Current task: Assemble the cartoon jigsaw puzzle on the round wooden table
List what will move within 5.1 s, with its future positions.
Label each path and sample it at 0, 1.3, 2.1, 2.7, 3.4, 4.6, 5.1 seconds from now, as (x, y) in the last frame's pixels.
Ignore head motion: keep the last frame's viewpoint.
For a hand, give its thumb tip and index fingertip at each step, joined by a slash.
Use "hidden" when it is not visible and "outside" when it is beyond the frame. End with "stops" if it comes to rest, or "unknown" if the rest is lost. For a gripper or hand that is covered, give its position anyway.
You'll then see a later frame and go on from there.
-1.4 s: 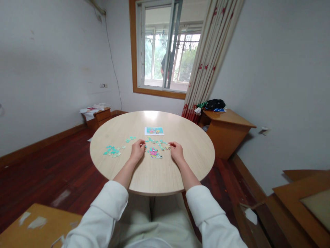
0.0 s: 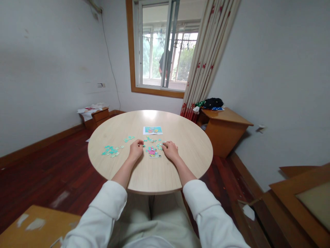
right hand: (162, 146)/(162, 145) (161, 148)/(157, 146) (166, 146)/(161, 143) (168, 146)/(162, 145) (165, 147)/(160, 145) (166, 146)/(161, 146) (172, 145)/(167, 143)

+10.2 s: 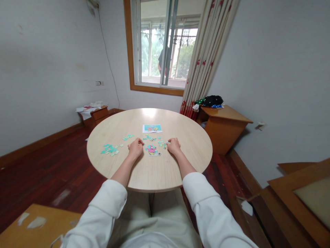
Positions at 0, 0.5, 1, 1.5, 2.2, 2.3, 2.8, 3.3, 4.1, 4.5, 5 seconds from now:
right hand: (167, 143)/(168, 142) (168, 143)/(169, 142) (168, 143)/(169, 141) (168, 142)/(168, 142) (170, 141)/(168, 143) (169, 142)/(167, 144) (164, 151)/(165, 146) (166, 146)/(165, 145) (171, 142)/(170, 139) stops

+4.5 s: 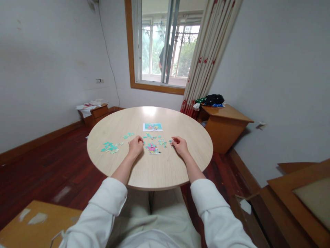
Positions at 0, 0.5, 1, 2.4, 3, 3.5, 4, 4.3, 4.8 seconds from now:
teal patterned jigsaw piece: (171, 141) (171, 141) (170, 142) (170, 142) (160, 144) (160, 146) (159, 149) stops
left hand: (140, 143)/(143, 143) (140, 143)/(144, 142) (145, 144)/(148, 144) (155, 152)/(155, 151) stops
right hand: (171, 141)/(171, 138) (170, 140)/(171, 139) (170, 141)/(170, 140) (170, 141)/(169, 140) (161, 142)/(159, 141) (161, 143)/(158, 143) (161, 149)/(158, 149) stops

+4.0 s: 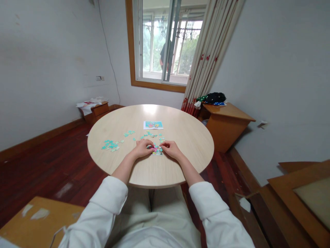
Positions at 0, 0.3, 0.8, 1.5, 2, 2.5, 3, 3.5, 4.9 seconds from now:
left hand: (155, 149)/(155, 149) (155, 150)/(155, 149) (155, 150)/(155, 149) (155, 149)/(155, 149) (154, 149)/(155, 149) (153, 148)/(155, 147) (139, 137)/(142, 136) (139, 138)/(141, 137) (141, 143)/(145, 143)
right hand: (162, 147)/(159, 148) (162, 148)/(159, 149) (162, 147)/(160, 146) (166, 143)/(163, 143) (164, 144)/(162, 145) (165, 145)/(163, 145) (167, 142)/(165, 143) (168, 141)/(166, 141) (178, 141)/(174, 139)

